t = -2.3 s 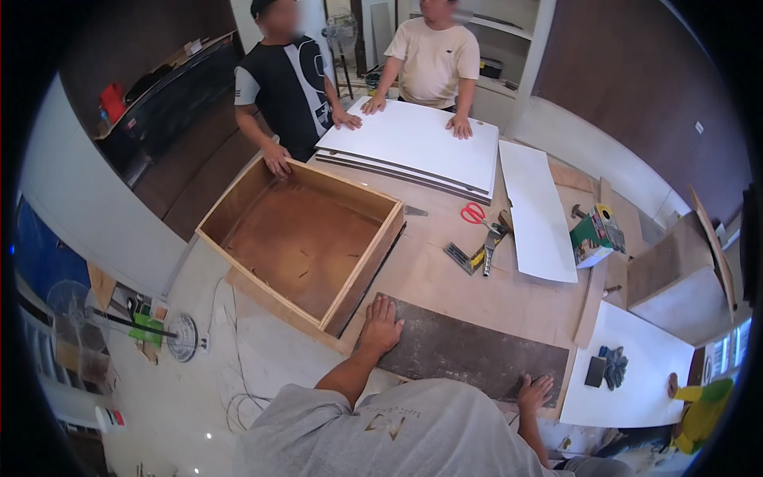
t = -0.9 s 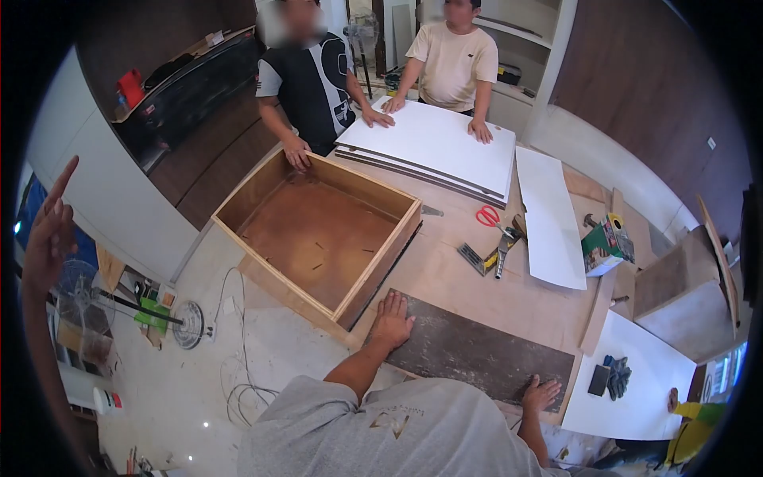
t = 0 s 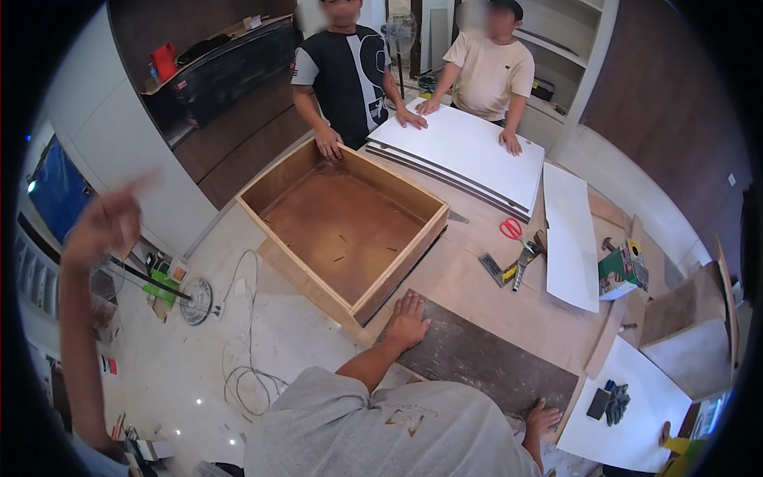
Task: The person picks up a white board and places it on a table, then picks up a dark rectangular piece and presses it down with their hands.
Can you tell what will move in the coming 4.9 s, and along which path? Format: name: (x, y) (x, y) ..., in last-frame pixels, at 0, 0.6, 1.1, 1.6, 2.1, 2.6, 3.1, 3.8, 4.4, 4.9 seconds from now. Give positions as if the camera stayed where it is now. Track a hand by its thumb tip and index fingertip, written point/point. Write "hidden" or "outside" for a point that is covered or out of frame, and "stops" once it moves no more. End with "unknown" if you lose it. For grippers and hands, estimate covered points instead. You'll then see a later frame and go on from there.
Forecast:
right hand: (541, 401)/(558, 410) (533, 406)/(553, 413) (529, 412)/(547, 416) (545, 420)/(549, 417) (548, 418)/(550, 415) (546, 418)/(549, 416) (535, 424)/(537, 424) (551, 424)/(555, 418) (549, 420)/(550, 422) (545, 426)/(550, 425)

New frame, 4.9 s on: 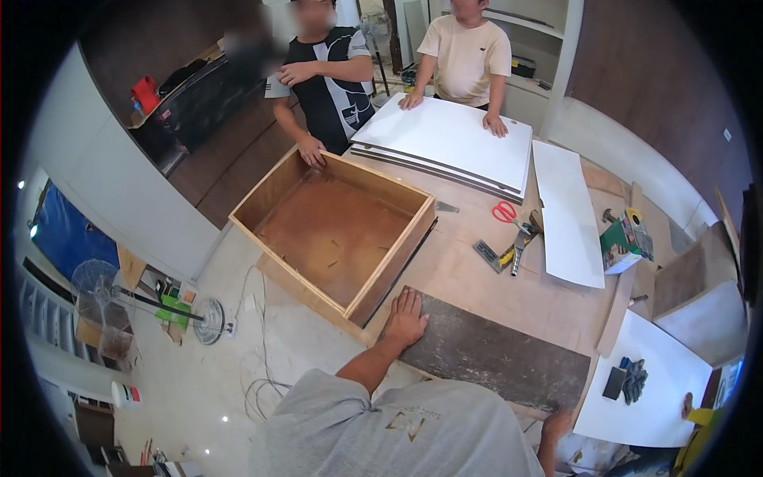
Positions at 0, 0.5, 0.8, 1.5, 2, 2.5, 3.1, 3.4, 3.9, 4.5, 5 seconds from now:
left hand: (426, 315)/(416, 295) (426, 315)/(416, 295) (426, 315)/(416, 295) (426, 324)/(411, 303) (418, 355)/(406, 331) (409, 359)/(396, 337) (408, 338)/(396, 319) (399, 334)/(396, 329) (400, 328)/(401, 324) stops
right hand: (560, 411)/(565, 409) (539, 421)/(557, 418) (512, 380)/(537, 365) (481, 365)/(501, 341) unknown

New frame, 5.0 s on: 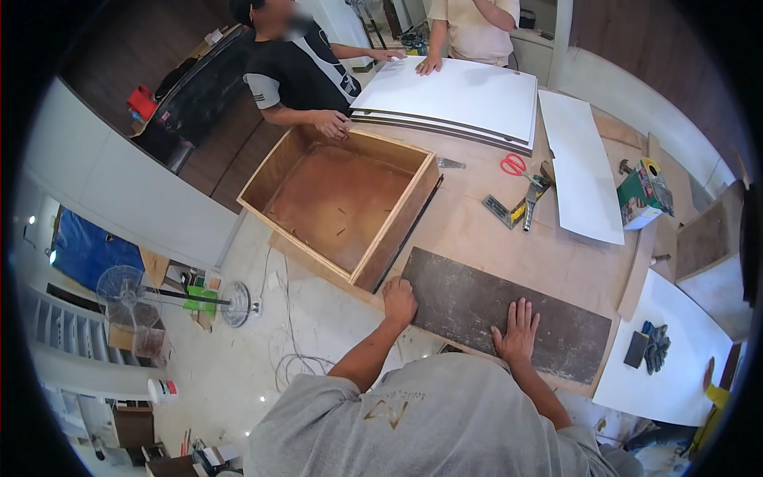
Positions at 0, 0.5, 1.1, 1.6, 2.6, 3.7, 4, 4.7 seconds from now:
left hand: (410, 290)/(408, 287) (408, 293)/(408, 287) (429, 315)/(429, 296) (415, 308)/(395, 290) (434, 312)/(425, 285) stops

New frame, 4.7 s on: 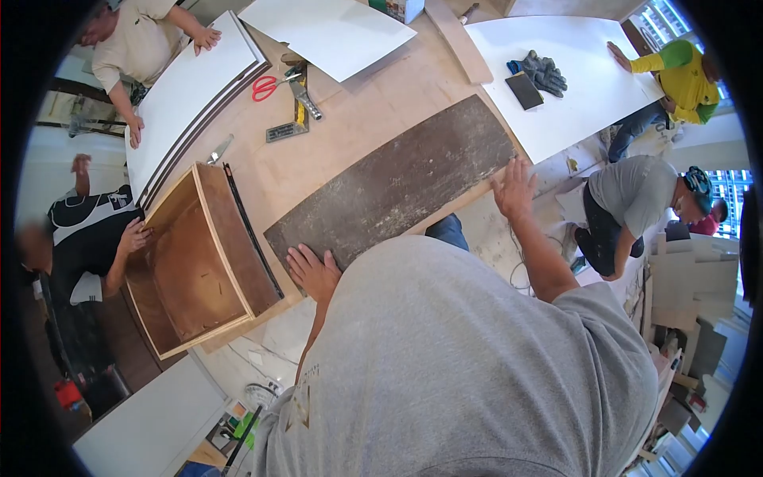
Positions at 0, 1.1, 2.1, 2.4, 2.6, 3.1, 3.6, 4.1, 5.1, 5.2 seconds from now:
right hand: (491, 179)/(514, 160) (462, 206)/(477, 177) (419, 210)/(417, 177) (427, 193)/(435, 159) (434, 201)/(444, 167) (436, 208)/(447, 174) unknown

